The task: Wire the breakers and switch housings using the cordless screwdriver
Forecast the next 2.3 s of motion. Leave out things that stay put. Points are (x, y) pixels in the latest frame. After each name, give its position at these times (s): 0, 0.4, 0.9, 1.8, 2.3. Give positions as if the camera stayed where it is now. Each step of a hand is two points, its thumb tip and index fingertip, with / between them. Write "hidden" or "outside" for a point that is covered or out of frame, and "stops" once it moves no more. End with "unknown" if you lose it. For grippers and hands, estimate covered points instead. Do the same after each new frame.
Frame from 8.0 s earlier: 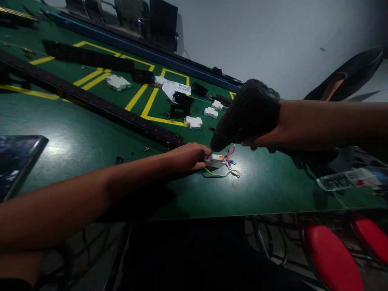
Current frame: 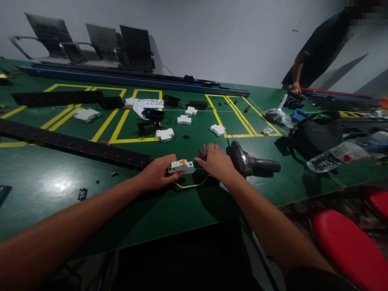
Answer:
white breaker with orange switch: (181, 167) (181, 168) (179, 167) (180, 167) (189, 169)
short red wire: (204, 151) (201, 159) (204, 170) (201, 171) (202, 173)
left hand: (181, 173)/(175, 172) (181, 174)/(174, 172) (179, 171)/(174, 171) (180, 173)/(176, 172) (195, 172)/(195, 170)
right hand: (200, 159)/(208, 152) (211, 158)/(203, 153) (207, 171)/(206, 172) (206, 178)/(201, 178) (208, 177)/(204, 177)

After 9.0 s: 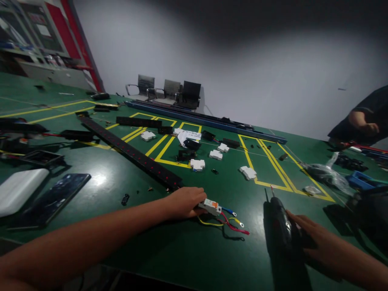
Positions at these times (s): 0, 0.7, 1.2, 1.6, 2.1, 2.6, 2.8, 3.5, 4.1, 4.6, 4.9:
black cordless screwdriver: (285, 228) (290, 231) (293, 233) stops
white breaker with orange switch: (210, 207) (212, 205) (212, 204) (208, 206) (204, 205) (205, 203) (205, 202) (213, 196) (212, 190) stops
black switch housing: (185, 155) (185, 155) (219, 168) (212, 197) (207, 198) (210, 205) (212, 197) (215, 189) (214, 185) (215, 186) (218, 186)
left hand: (204, 212)/(204, 203) (202, 210)/(204, 202) (204, 208)/(202, 202) (203, 207)/(201, 201) (201, 204)/(196, 199) (198, 205)/(207, 191) (200, 200)/(203, 192) (174, 158)/(177, 159) (180, 170)/(183, 164) (208, 189)/(213, 184) (213, 192)/(213, 189)
right hand: (302, 239)/(284, 209) (187, 155)/(186, 150) (217, 173)/(214, 158) (216, 200)/(211, 187) (213, 205)/(209, 195) (213, 213)/(208, 191) (218, 208)/(212, 183) (219, 203)/(215, 183) (218, 191)/(217, 180) (218, 192)/(216, 186) (217, 192)/(216, 185)

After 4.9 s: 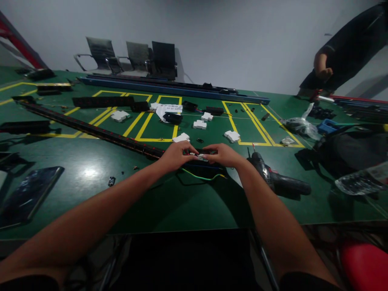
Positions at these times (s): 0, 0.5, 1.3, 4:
right hand: (202, 157)/(202, 151) (201, 157)/(201, 150) (203, 158)/(201, 151) (181, 153)/(184, 152)

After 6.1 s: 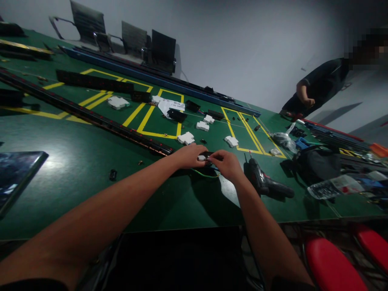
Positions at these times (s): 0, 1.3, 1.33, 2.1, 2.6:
black cordless screwdriver: (261, 180) (261, 180) (261, 180) (262, 182) (244, 205)
short red wire: (210, 160) (209, 160) (210, 160) (226, 157) (226, 157)
right hand: (209, 158)/(209, 159) (207, 159)/(209, 159) (207, 158)/(208, 158) (268, 191)/(264, 176) (244, 204)/(235, 187)

